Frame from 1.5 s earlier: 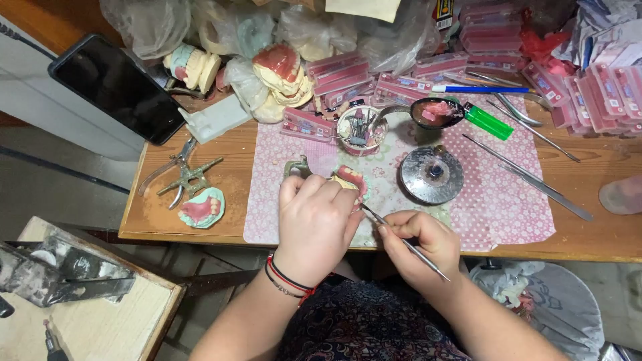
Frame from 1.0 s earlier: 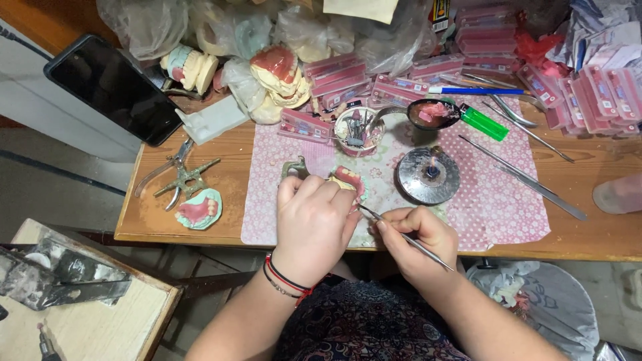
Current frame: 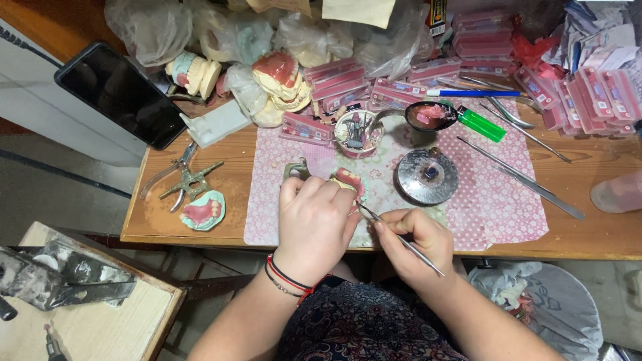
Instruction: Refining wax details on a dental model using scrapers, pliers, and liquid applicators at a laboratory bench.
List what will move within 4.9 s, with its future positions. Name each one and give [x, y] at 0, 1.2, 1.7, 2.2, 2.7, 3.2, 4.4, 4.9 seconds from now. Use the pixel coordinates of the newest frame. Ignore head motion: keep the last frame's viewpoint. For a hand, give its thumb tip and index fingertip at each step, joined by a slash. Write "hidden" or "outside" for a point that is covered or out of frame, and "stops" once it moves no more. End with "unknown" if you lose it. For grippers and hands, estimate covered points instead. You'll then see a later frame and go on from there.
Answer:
slim metal wax carver: [400, 239] [384, 245] [414, 252] [517, 212] [506, 207] [513, 188] [493, 199] [493, 199]
metal articulator with dental model: [335, 183] [336, 183] [339, 187] [355, 216] [355, 216] [355, 216] [348, 188] [349, 188]
translucent plastic bottle with nozzle: [619, 193] [619, 193] [619, 193] [619, 193] [619, 193] [619, 193] [600, 199] [458, 218]
left hand: [357, 215]/[350, 202] [355, 217]/[348, 208] [362, 197]/[350, 213] [398, 145]/[381, 156] [427, 109]/[426, 109] [372, 117]/[360, 110] [322, 210]/[287, 173] [342, 216]/[304, 188]
right hand: [377, 224]/[391, 237] [368, 231]/[373, 240] [397, 240]/[411, 247] [499, 195]/[517, 199] [486, 192]/[495, 188] [489, 247]/[500, 171] [577, 203]/[626, 191] [468, 217]/[471, 200]

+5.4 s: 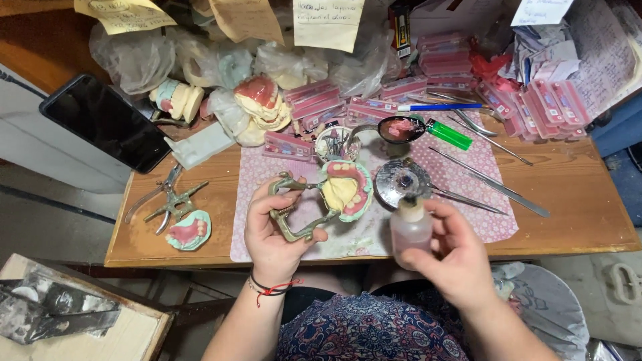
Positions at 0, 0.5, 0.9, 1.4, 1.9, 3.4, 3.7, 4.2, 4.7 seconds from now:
metal articulator with dental model: [326, 198] [326, 203] [329, 202] [331, 218] [331, 217] [323, 213] [324, 214] stops
translucent plastic bottle with nozzle: [412, 233] [395, 233] [420, 230] [605, 182] [591, 182] stops
flat-handled steel scalpel: [514, 196] [514, 196] [514, 196] [514, 196] [507, 182] [364, 210] [366, 212] [366, 215] [370, 224]
left hand: [323, 234]/[289, 201] [322, 236]/[290, 201] [324, 236]/[291, 203] [321, 244]/[297, 220] [327, 241]/[307, 218] [325, 236]/[294, 224] [325, 236]/[294, 227] [328, 237]/[295, 230] [329, 241]/[295, 234]
right hand: [403, 257]/[417, 206] [383, 253]/[404, 213] [408, 250]/[430, 212] [589, 189]/[615, 174] [514, 203]/[508, 196] [386, 231]/[379, 216] [384, 234]/[380, 223] [385, 240]/[381, 225] [383, 236]/[382, 233]

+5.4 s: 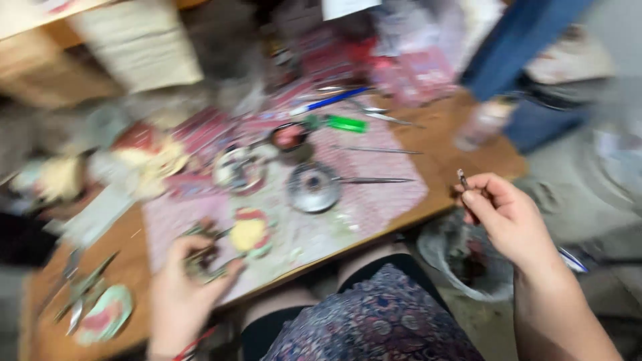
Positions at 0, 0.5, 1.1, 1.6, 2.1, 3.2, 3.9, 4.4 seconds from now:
flat-handled steel scalpel: [463, 183] [586, 206] [550, 203] [386, 145] [381, 179] stops
red and black wire cutters: hidden hidden hidden hidden hidden [430, 220] [459, 226] [377, 247]
coil of thin steel wire: hidden hidden hidden hidden hidden outside [211, 342] outside
right hand: [466, 196]/[457, 188] [574, 213]/[579, 221] [541, 217]/[532, 195] [416, 141]/[397, 129] [411, 242]/[400, 230] [428, 240]/[446, 229] [461, 232]/[449, 222] [390, 287]/[377, 267]

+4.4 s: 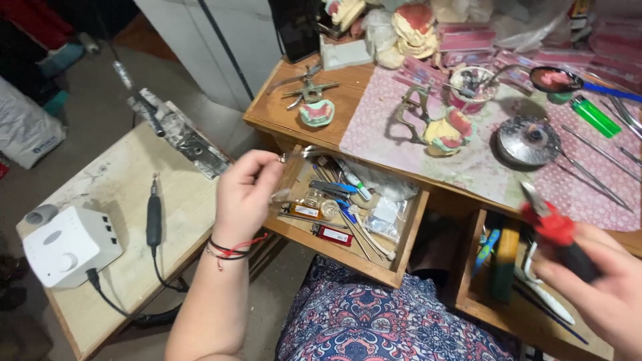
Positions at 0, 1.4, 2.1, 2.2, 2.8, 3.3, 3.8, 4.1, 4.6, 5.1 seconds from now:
red and black wire cutters: [555, 229] [432, 168] [422, 178] [423, 176] [406, 205] [394, 219] [393, 219] [393, 218] [388, 227] [381, 234]
coil of thin steel wire: [291, 178] [390, 195] [389, 198] [391, 199] [327, 211] [357, 218] [360, 219] [360, 218] [364, 224] [345, 198]
left hand: [281, 166]/[285, 165] [368, 191]/[376, 180] [374, 191]/[385, 188] [373, 201]/[381, 198] [315, 208]/[323, 187] [361, 223]/[369, 200] [362, 221]/[370, 202] [362, 221]/[370, 202] [369, 221]/[365, 224] [346, 221]/[345, 226]
right hand: [535, 269]/[534, 246] [417, 205]/[417, 183] [407, 209]/[412, 203] [408, 208]/[412, 200] [419, 236]/[415, 230] [425, 251]/[383, 225] [425, 244]/[394, 229] [425, 244]/[394, 231] [411, 239]/[389, 206] [407, 242]/[395, 226]

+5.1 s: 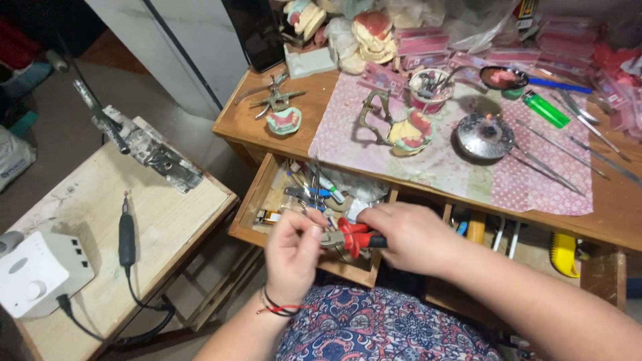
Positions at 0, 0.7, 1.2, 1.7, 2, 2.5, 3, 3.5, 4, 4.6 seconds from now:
wooden drawer with wire and small supplies: [311, 219] [317, 213] [327, 189] [341, 154] [341, 154] [341, 154] hidden hidden hidden hidden
wooden drawer with hand tools: [522, 263] [521, 279] [535, 247] [543, 201] stops
red and black wire cutters: [354, 238] [529, 255] [576, 254] hidden hidden hidden hidden hidden hidden hidden
coil of thin steel wire: [313, 206] [316, 192] [326, 180] hidden hidden hidden hidden hidden hidden hidden
short piece of wire: hidden hidden hidden hidden hidden hidden hidden [419, 145] [415, 149] [396, 135]
steel bending pliers: [579, 108] [579, 108] [579, 108] [579, 101] [572, 100] [616, 77] outside [457, 138] [459, 140] [413, 174]
left hand: [314, 228]/[315, 234] [332, 245]/[329, 244] [329, 202]/[324, 201] [333, 167]/[330, 167] [321, 166]/[319, 171] [342, 164]/[337, 169] [366, 156]/[367, 156] [413, 135]/[418, 134] [408, 152]/[410, 135] [389, 137]/[382, 133]
right hand: [380, 244]/[367, 229] [522, 289]/[547, 263] [533, 280]/[585, 246] [581, 122]/[580, 123] [578, 113]/[589, 115] outside outside [425, 164]/[424, 152] [423, 154]/[423, 150] [409, 194]/[387, 176]

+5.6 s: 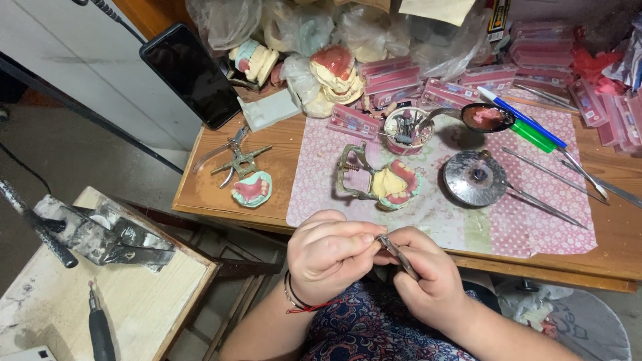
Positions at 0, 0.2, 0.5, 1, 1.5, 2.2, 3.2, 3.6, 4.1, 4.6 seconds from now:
short piece of wire: [378, 238] [378, 238] [387, 238] [387, 260] [393, 264] [395, 275] [395, 257] [377, 234] stops
steel bending pliers: [398, 256] [399, 257] [405, 256] [404, 268] [405, 264] [408, 277] [421, 224] [397, 245] [394, 251] [395, 251]
left hand: [378, 241]/[369, 241] [379, 242]/[370, 242] [387, 246]/[381, 237] [387, 264]/[382, 260] [390, 269]/[388, 265] [394, 279]/[391, 273] [393, 261]/[389, 259] [368, 235]/[366, 232] stops
right hand: [400, 264]/[374, 257] [401, 265]/[376, 261] [409, 261]/[389, 266] [403, 268]/[394, 287] [397, 258]/[394, 261] [399, 270]/[399, 293] [398, 257]/[398, 256] [406, 284]/[370, 259] [401, 276]/[374, 265] [403, 276]/[374, 265]

